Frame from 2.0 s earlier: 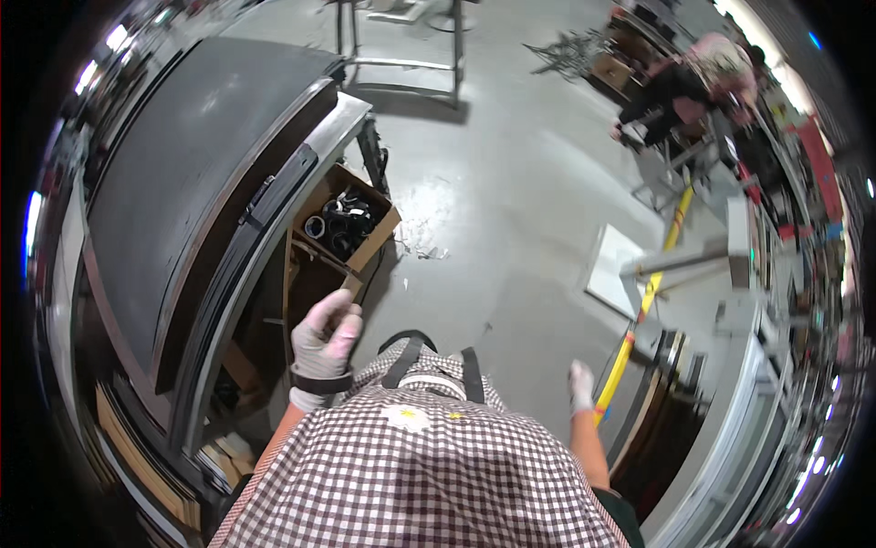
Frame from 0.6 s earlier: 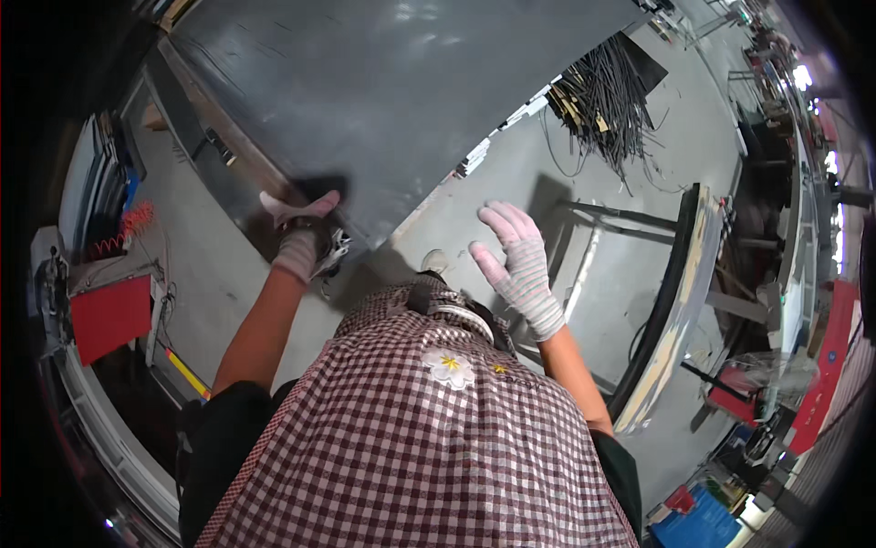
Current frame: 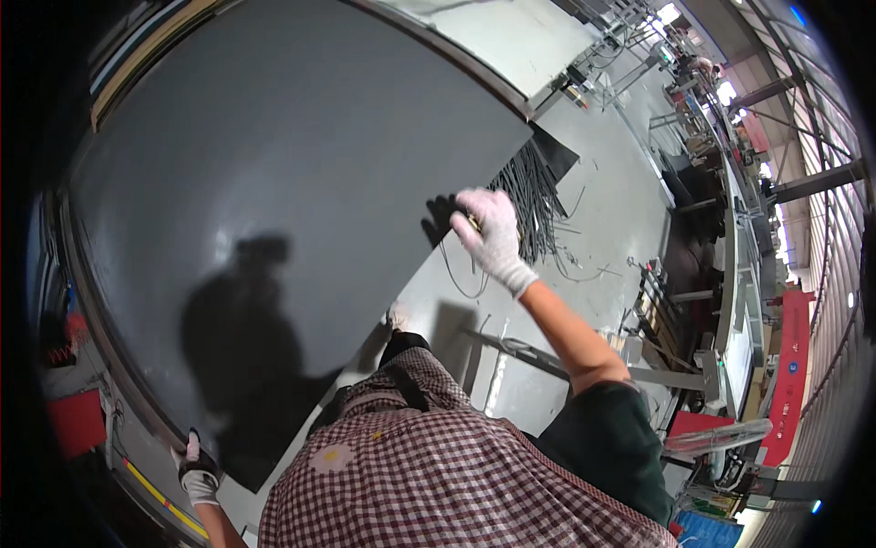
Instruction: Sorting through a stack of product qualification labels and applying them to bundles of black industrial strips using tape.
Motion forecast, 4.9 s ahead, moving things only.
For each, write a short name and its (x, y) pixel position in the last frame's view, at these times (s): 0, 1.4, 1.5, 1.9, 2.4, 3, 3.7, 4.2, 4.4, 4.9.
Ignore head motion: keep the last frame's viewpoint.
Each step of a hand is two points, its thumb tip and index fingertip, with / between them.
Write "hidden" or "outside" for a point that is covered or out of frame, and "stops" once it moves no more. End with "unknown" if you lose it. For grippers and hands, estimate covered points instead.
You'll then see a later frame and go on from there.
stack of red-printed labels: hidden hidden hidden (352, 285) (352, 285) (338, 277) (329, 299) (464, 422) (416, 460) (218, 510)
black tape roll: (199, 469) (165, 452) (162, 446) (372, 412) (327, 312) (307, 307) (307, 330) (420, 464) (395, 475) (279, 509)
left hand: (188, 437)/(182, 431) (139, 406)/(150, 409) (132, 400)/(140, 405) (379, 368)/(372, 362) (345, 303)/(323, 275) (325, 301)/(316, 279) (302, 310)/(298, 309) (418, 409)/(441, 400) (391, 426)/(387, 405) (250, 475)/(248, 457)
right hand: (460, 223)/(463, 206) (404, 111)/(419, 90) (404, 105)/(422, 79) (524, 271)/(536, 245) (619, 340)/(625, 330) (623, 338)/(626, 329) (606, 330)/(616, 319) (448, 398)/(425, 376) (410, 407)/(394, 384) (260, 421)/(249, 400)

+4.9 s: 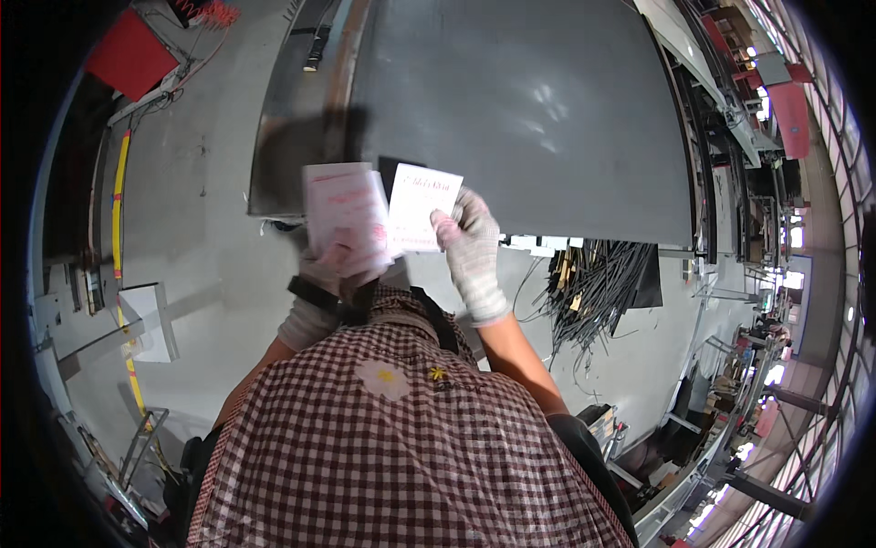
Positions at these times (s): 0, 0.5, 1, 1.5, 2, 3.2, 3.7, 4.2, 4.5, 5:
stack of red-printed labels: (345, 214) (289, 162) (318, 152) (388, 167) (427, 165) (550, 170) (576, 168) (605, 185) (614, 197) (631, 194)
black tape roll: (316, 295) (286, 257) (298, 251) (340, 266) (356, 259) (474, 234) (508, 239) (535, 251) (558, 252) (576, 246)
red-printed white label: (424, 208) (373, 146) stops
red-printed white label: hidden (349, 202) (448, 165) (453, 160) stops
red-printed white label: hidden hidden hidden (426, 234) (511, 168) stops
red-printed white label: hidden hidden hidden hidden hidden (557, 220) (596, 171) stops
red-printed white label: hidden hidden hidden hidden hidden hidden (567, 215) (609, 195) (622, 192) (622, 192)
red-printed white label: hidden hidden hidden hidden hidden hidden hidden hidden (627, 213) (667, 206)
left hand: (344, 238)/(349, 225) (319, 202)/(315, 192) (324, 188)/(322, 183) (388, 214)/(381, 202) (402, 203)/(391, 193) (517, 194)/(507, 183) (539, 202)/(522, 190) (557, 212)/(538, 187) (587, 224)/(576, 209) (598, 212)/(586, 210)
right hand: (433, 214)/(441, 193) (391, 159)/(404, 149) (452, 157)/(469, 143) (432, 221)/(430, 208) (513, 165)/(539, 153) (555, 217)/(551, 207) (590, 208)/(587, 204) (613, 189)/(620, 186) (607, 222)/(602, 218) (643, 201)/(655, 194)

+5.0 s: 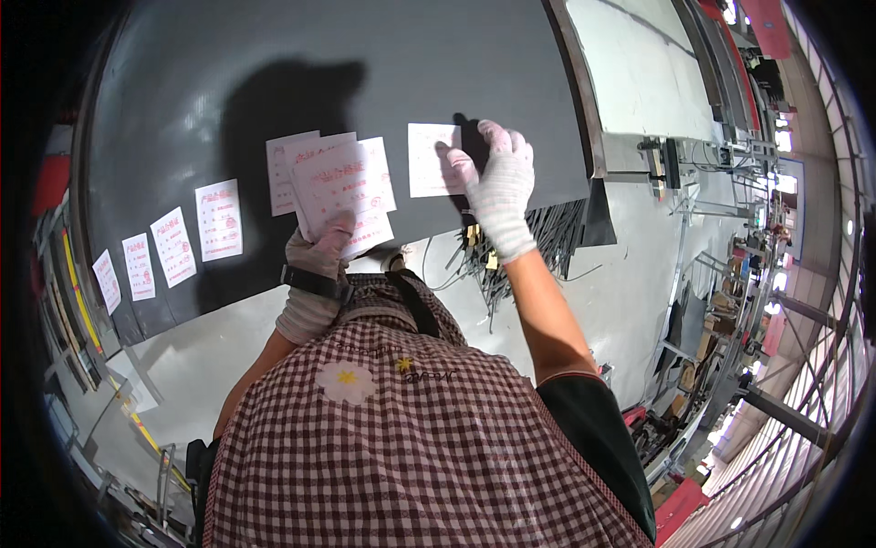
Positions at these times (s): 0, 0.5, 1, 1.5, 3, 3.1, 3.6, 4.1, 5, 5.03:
stack of red-printed labels: (339, 192) (435, 165) (470, 169) (479, 187) (312, 214) stops
black tape roll: (315, 285) (400, 256) (424, 254) (416, 272) (297, 365) (300, 365) (168, 375) (136, 440) (320, 460) (322, 463)
red-printed white label: hidden (490, 183) (519, 154) stops
red-printed white label: hidden hidden (494, 196) (562, 148) stops
metal stand with worn black top: hidden hidden hidden hidden (410, 450) (386, 442) (239, 441) (186, 507) (233, 448) (237, 444)
left hand: (346, 216)/(342, 211) (427, 192)/(413, 182) (464, 198)/(447, 190) (448, 207)/(444, 199) (322, 351)/(327, 338) (333, 363)/(336, 341) (180, 362)/(181, 348) (142, 460)/(139, 447) (196, 389)/(187, 356) (200, 388)/(192, 357)
right hand: (453, 156)/(482, 134) (496, 174)/(501, 157) (496, 188)/(496, 175) (571, 164)/(579, 133) (435, 465)/(431, 463) (410, 460)/(409, 456) (255, 447)/(272, 433) (149, 453)/(151, 442) (303, 443)/(311, 442) (304, 444)/(310, 444)

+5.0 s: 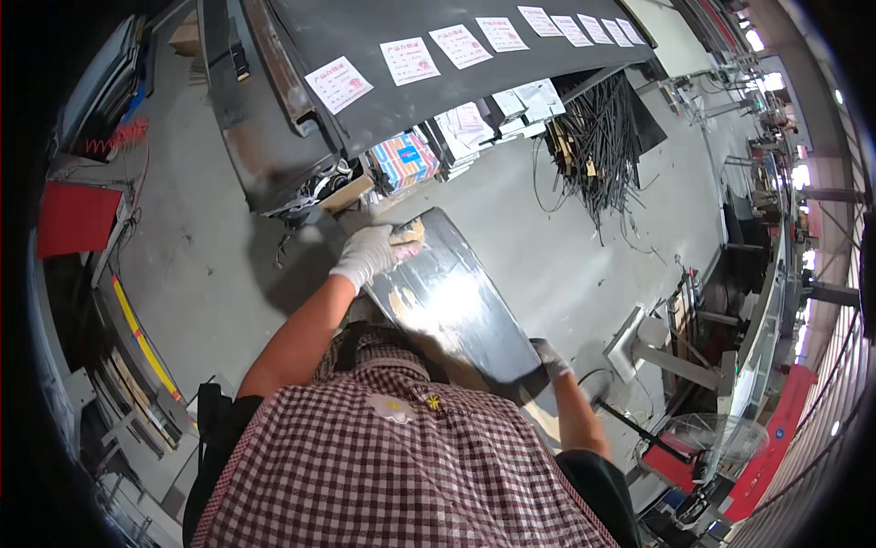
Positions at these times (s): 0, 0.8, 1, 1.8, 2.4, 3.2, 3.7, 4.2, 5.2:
black tape roll: (538, 351) (484, 178) (427, 159) (432, 172) (473, 196) (423, 159) (409, 179) (452, 165) (360, 244)
red-printed white label: (338, 84) (338, 84) (338, 84) (356, 122) (392, 188) (380, 157) stops
metal stand with worn black top: (465, 318) (485, 309) stops
bundle of black strips: (319, 58) (319, 58) (319, 58) (343, 100) (374, 149) (365, 125) stops
left hand: (417, 247)/(395, 225) (297, 130)/(280, 109) (289, 91)/(277, 88) (340, 136)/(332, 138) (375, 195)/(362, 198) (420, 193)/(401, 153) (376, 197)/(373, 181) (365, 214)/(369, 207) (355, 227)/(356, 216)
right hand: (514, 336)/(518, 336) (483, 174)/(480, 171) (419, 136)/(422, 147) (419, 152)/(421, 162) (451, 213)/(465, 195) (423, 214)/(422, 186) (392, 226)/(395, 201) (435, 161)/(447, 153) (381, 222)/(403, 153)

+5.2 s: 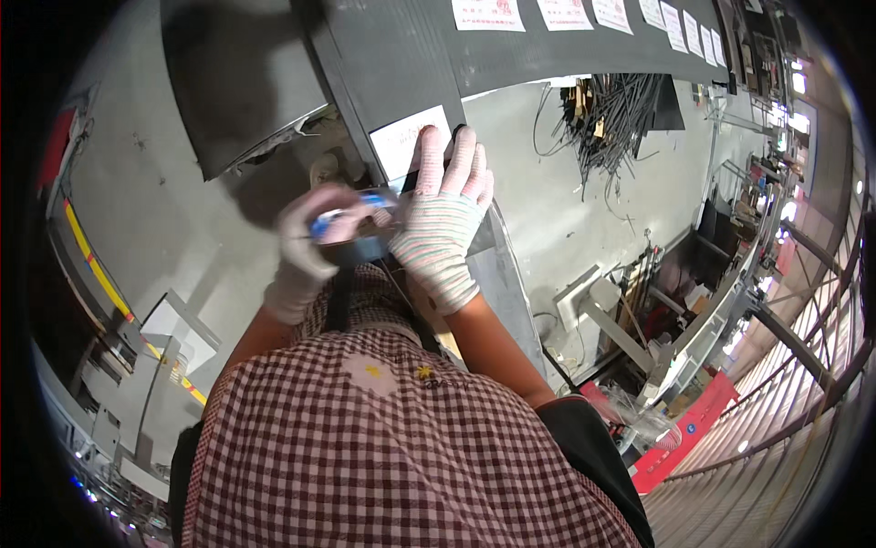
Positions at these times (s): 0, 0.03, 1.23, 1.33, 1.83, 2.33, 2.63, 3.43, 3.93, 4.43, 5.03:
black tape roll: (355, 229) (390, 215) (517, 211) (530, 241) (497, 167) (499, 158) (483, 149) hidden hidden hidden hidden
red-printed white label: (413, 153) (413, 153) (454, 247) (473, 294) (458, 291) (454, 287) (452, 272) (454, 266) (449, 268) (454, 289) (458, 288)
bundle of black strips: (397, 89) (397, 89) (412, 130) (421, 151) (416, 153) (411, 144) (415, 145) (418, 133) (415, 129) (420, 141) (410, 139)
left hand: (350, 205)/(352, 189) (367, 207)/(370, 191) (406, 233)/(391, 227) (419, 248)/(396, 228) (399, 179)/(350, 152) (417, 229)/(368, 191) (417, 230)/(376, 194) (410, 166)/(354, 133) (379, 145)/(343, 128) (393, 131)/(353, 117) (400, 207)/(372, 183)
right hand: (387, 209)/(438, 129) (388, 211)/(442, 127) (511, 230)/(501, 214) (518, 248)/(513, 234) (443, 189)/(476, 165) (436, 184)/(476, 164) (434, 182)/(460, 164) (433, 163)/(462, 138) (432, 143)/(463, 138) (434, 164)/(450, 137) (433, 184)/(456, 158)

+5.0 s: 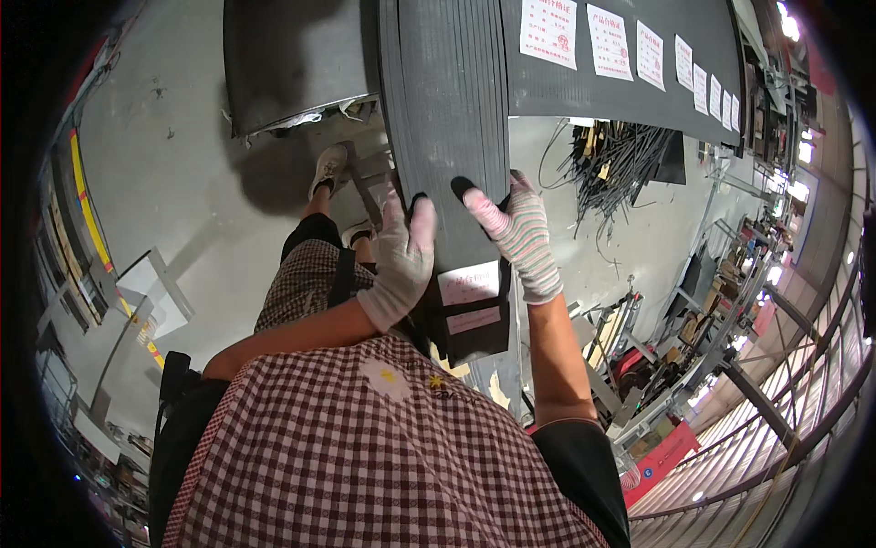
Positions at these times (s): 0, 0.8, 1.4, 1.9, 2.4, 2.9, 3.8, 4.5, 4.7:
black tape roll: hidden hidden hidden hidden hidden hidden (566, 164) (484, 182) (451, 189)
red-printed white label: (471, 296) (478, 303) (475, 301) (479, 313) (478, 323) (481, 322) stops
bundle of black strips: (449, 144) (456, 151) (459, 151) (464, 148) (459, 150) (462, 150) (465, 132) stops
left hand: (426, 208)/(402, 179) (425, 166)/(387, 144) (420, 104)/(384, 91) (413, 90)/(373, 79) (423, 197)/(396, 170) (422, 130)/(395, 107) (398, 151)/(362, 109) (418, 215)/(412, 171) (394, 211)/(397, 193)
right hand: (464, 192)/(482, 173) (476, 165)/(497, 161) (479, 160)/(489, 161) (477, 160)/(488, 151) (465, 172)/(489, 159) (459, 160)/(483, 151) (549, 173)/(557, 143) (470, 242)/(475, 175) (454, 246)/(463, 196)

